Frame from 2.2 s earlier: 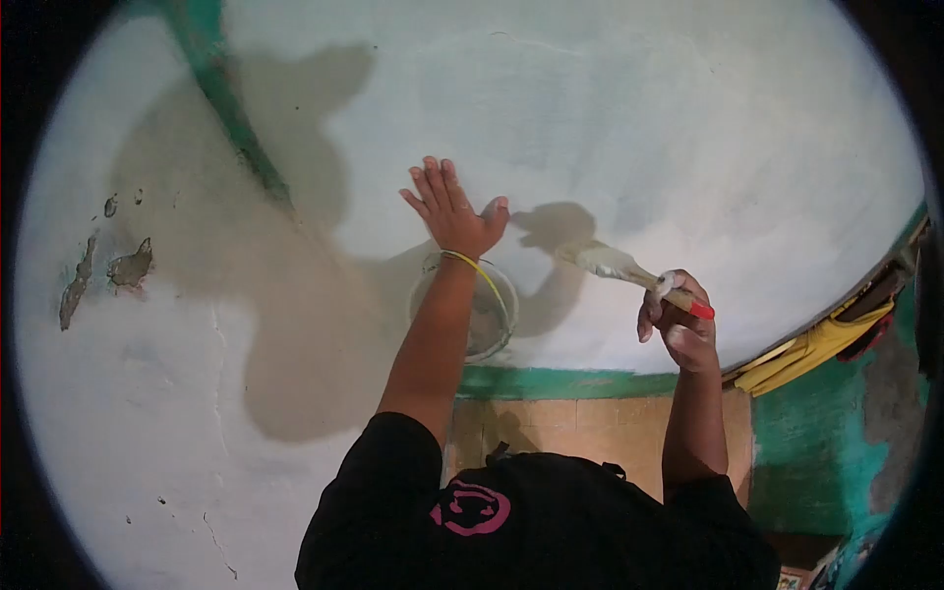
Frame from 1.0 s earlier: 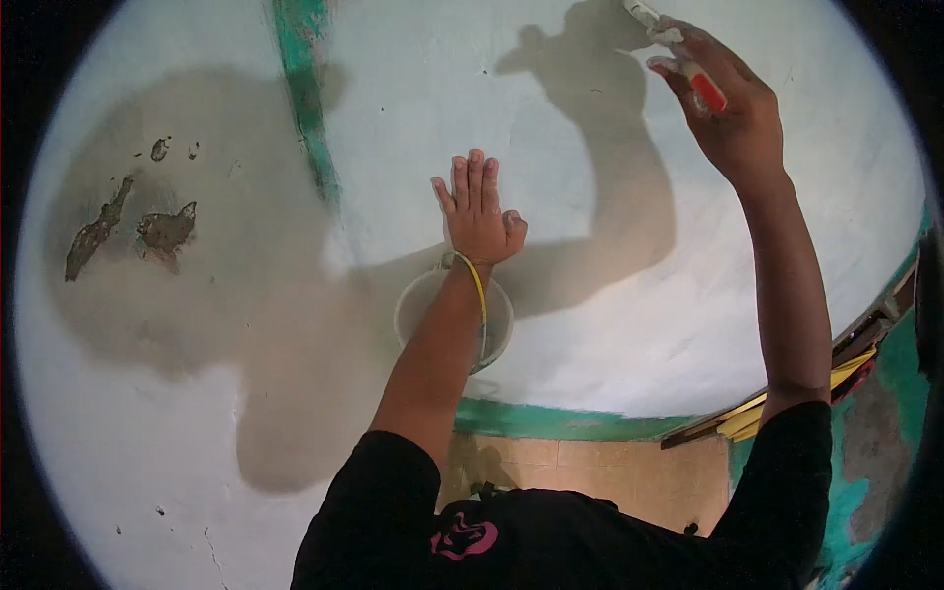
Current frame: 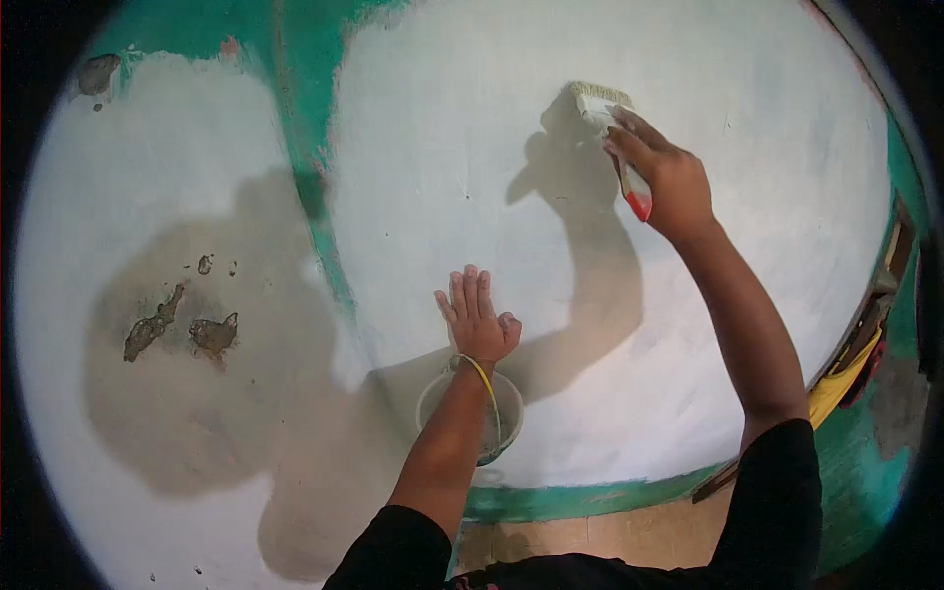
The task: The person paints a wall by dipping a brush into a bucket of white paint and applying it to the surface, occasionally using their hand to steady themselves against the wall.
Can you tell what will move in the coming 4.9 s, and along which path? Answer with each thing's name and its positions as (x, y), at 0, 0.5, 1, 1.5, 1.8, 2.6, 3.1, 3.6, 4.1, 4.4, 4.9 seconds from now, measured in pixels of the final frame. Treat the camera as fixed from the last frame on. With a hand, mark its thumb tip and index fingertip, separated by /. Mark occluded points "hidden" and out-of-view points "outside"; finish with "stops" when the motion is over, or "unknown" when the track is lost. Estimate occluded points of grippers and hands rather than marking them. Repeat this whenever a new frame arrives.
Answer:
paintbrush with red-tipped handle: (614, 133) (568, 207) (581, 185) (548, 242) (655, 64) (535, 147) (533, 167) (548, 203) (506, 372) (481, 383) (463, 384)
small paint bucket with yellow handle: (469, 414) (467, 416) (469, 415) (469, 415) (465, 413) (464, 414) (467, 417) (446, 412) (428, 406) (418, 404) (429, 404)
left hand: (502, 318)/(479, 274) (503, 318)/(481, 276) (503, 318)/(482, 275) (503, 319)/(482, 277) (501, 317)/(484, 276) (501, 317)/(484, 278) (502, 319)/(486, 279) (483, 315)/(478, 280) (472, 302)/(457, 265) stops
right hand: (621, 169)/(610, 138) (592, 239)/(567, 205) (581, 212)/(574, 194) (575, 268)/(548, 252) (633, 77)/(633, 57) (548, 171)/(528, 150) (537, 191)/(527, 163) (541, 219)/(543, 196) (497, 365)/(498, 368) (478, 368)/(476, 372) (460, 386)/(464, 389)

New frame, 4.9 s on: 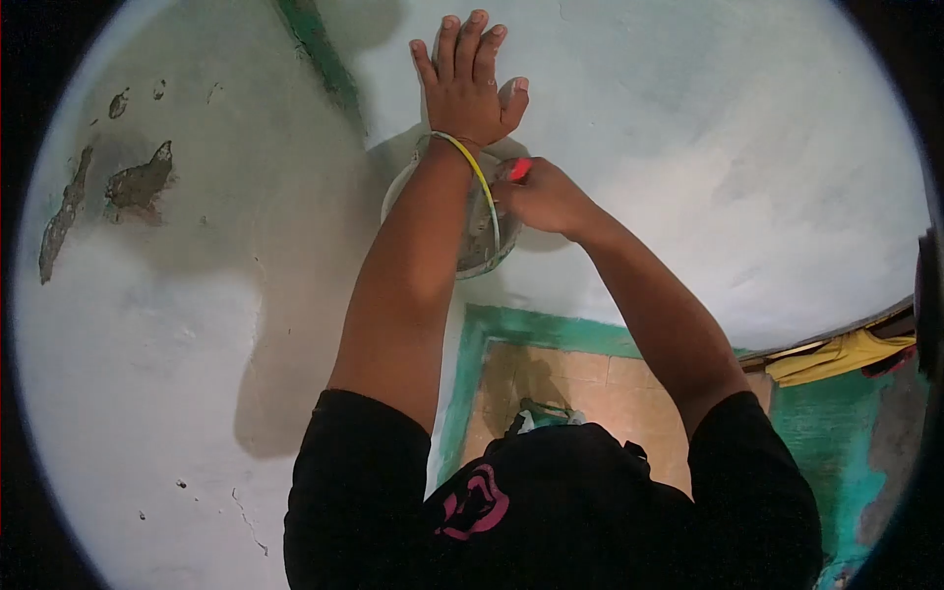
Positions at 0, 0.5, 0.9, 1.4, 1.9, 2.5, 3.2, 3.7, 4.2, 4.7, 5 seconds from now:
paintbrush with red-tipped handle: (499, 189) (471, 207) (472, 211) (491, 209) (554, 199) (572, 217) (620, 10) hidden outside outside outside
small paint bucket with yellow handle: (450, 214) (441, 212) (446, 213) (467, 226) (445, 219) (452, 223) (446, 210) (422, 177) (408, 179) stops
left hand: (521, 83)/(499, 33) (522, 86)/(501, 33) (520, 83)/(499, 32) (518, 85)/(498, 33) (518, 83)/(498, 31) (518, 82)/(498, 31) (509, 73)/(485, 26) (486, 10)/outside (493, 15)/outside (501, 21)/outside (495, 15)/outside
right hand: (493, 192)/(499, 196) (465, 220)/(463, 208) (465, 229)/(460, 211) (497, 214)/(498, 205) (591, 183)/(581, 190) (608, 218)/(589, 219) (721, 2)/outside unknown

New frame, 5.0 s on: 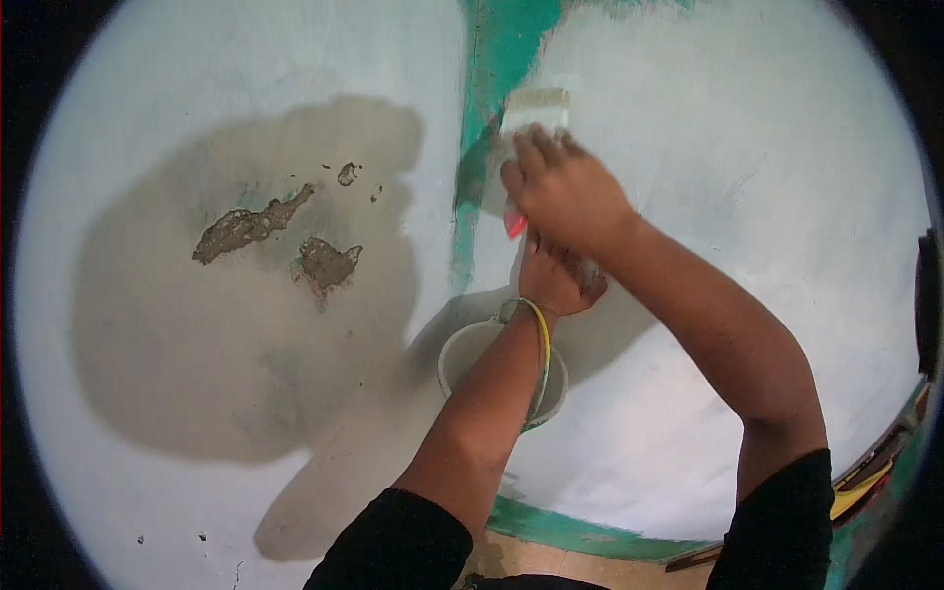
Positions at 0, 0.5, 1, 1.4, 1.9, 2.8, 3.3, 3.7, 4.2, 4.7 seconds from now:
paintbrush with red-tipped handle: (531, 142) (569, 86) (521, 177) (585, 67) (523, 176) (492, 225) (558, 108) (582, 85) (519, 183) (651, 12)
left hand: (601, 273)/(591, 223) (597, 272)/(590, 220) (595, 273)/(586, 233) (597, 274)/(591, 225) (600, 277)/(590, 232) (603, 279)/(597, 242) (599, 274)/(593, 226) stops
right hand: (528, 180)/(526, 159) (560, 81)/(579, 89) (533, 214)/(515, 196) (585, 51)/(593, 57) (535, 218)/(512, 203) (525, 249)/(500, 228) (561, 132)/(565, 110) (573, 82)/(582, 72) (515, 194)/(527, 175) (654, 30)/(653, 5)

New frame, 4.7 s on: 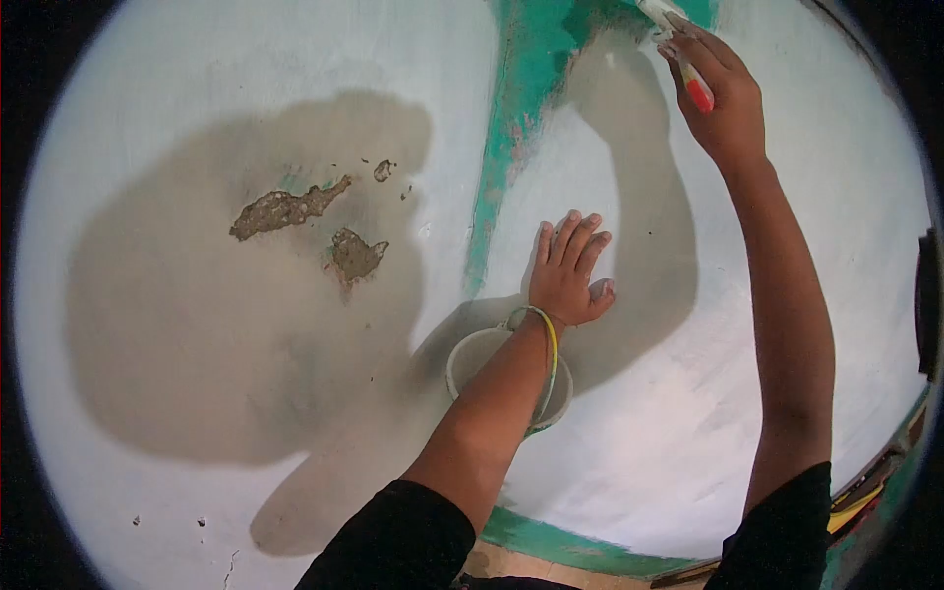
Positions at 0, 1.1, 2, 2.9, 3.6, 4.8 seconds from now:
paintbrush with red-tipped handle: (673, 41) (696, 93) (639, 65) (605, 62) (645, 67) (862, 169)
small paint bucket with yellow handle: (509, 379) (509, 383) (509, 383) (509, 382) (510, 381) (558, 400)
right hand: (674, 59)/(675, 35) (697, 105)/(691, 80) (652, 89)/(629, 64) (622, 79)/(595, 53) (651, 100)/(637, 72) (867, 190)/(865, 172)

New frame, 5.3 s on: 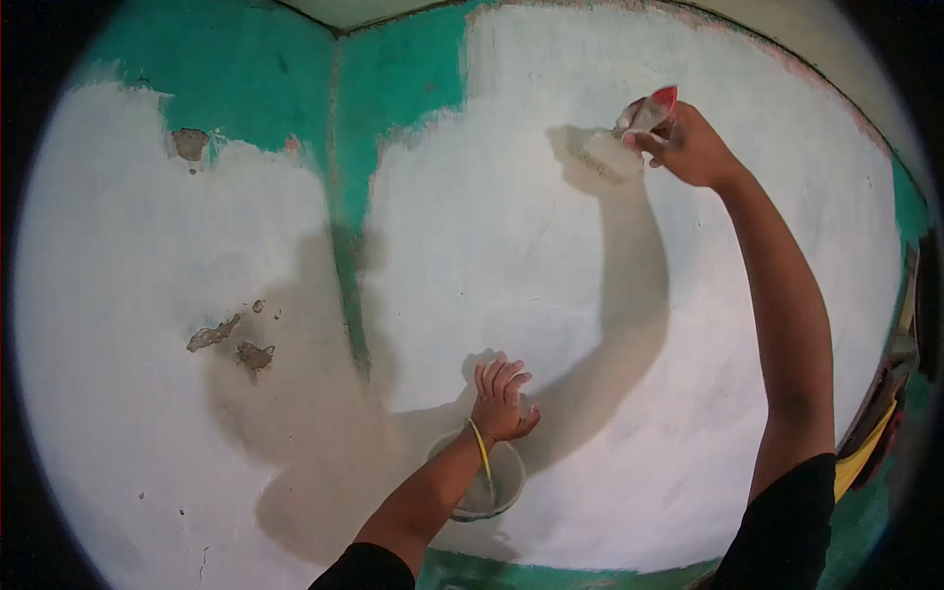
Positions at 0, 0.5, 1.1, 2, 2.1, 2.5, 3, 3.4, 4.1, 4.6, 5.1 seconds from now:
paintbrush with red-tipped handle: (625, 136) (593, 146) (584, 144) (640, 78) (651, 56) (483, 211) (702, 117) (682, 281) (684, 263) (730, 178) (595, 408)
small paint bucket with yellow handle: (476, 473) (479, 465) (484, 462) (473, 460) (471, 459) (478, 461) (477, 460) (481, 462) (487, 466) (485, 459) (475, 453)
left hand: (534, 401)/(524, 373) (545, 395)/(528, 361) (538, 389)/(529, 366) (536, 389)/(529, 368) (536, 388)/(530, 368) (535, 389)/(528, 370) (537, 391)/(529, 371) (537, 389)/(530, 369) (536, 391)/(532, 368) (533, 372)/(531, 335) (532, 368)/(535, 330)
right hand: (636, 132)/(629, 119) (609, 157)/(597, 135) (600, 159)/(590, 135) (639, 74)/(644, 64) (645, 59)/(654, 49) (494, 216)/(474, 200) (691, 128)/(699, 110) (701, 312)/(691, 297) (701, 291)/(683, 267) (729, 180)/(734, 170) (613, 396)/(606, 399)

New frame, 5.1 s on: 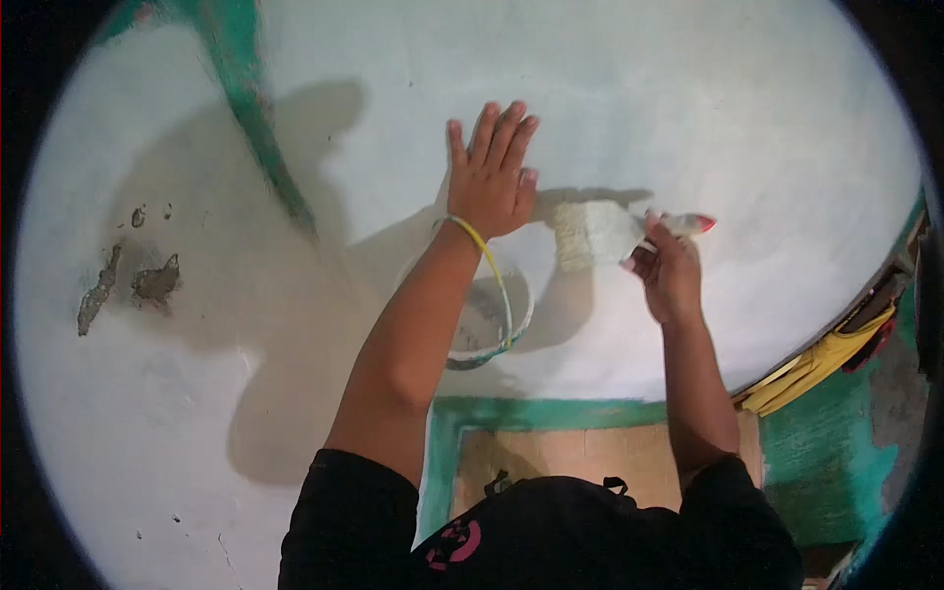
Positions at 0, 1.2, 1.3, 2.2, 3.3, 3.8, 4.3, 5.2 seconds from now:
paintbrush with red-tipped handle: (627, 232) (509, 277) (503, 280) (488, 290) (605, 292) (733, 187) hidden hidden
small paint bucket with yellow handle: (469, 307) (473, 296) (472, 295) (467, 302) (479, 298) (488, 313) (484, 297) (484, 293)
left hand: (530, 177)/(528, 123) (562, 179)/(551, 117) (564, 179)/(554, 116) (555, 183)/(543, 118) (559, 185)/(544, 121) (555, 164)/(546, 114) (558, 173)/(555, 134) (551, 173)/(550, 139)
right hand: (653, 217)/(638, 219) (502, 290)/(506, 283) (499, 295)/(502, 288) (486, 307)/(490, 297) (640, 293)/(625, 290) (770, 203)/(750, 186) unknown

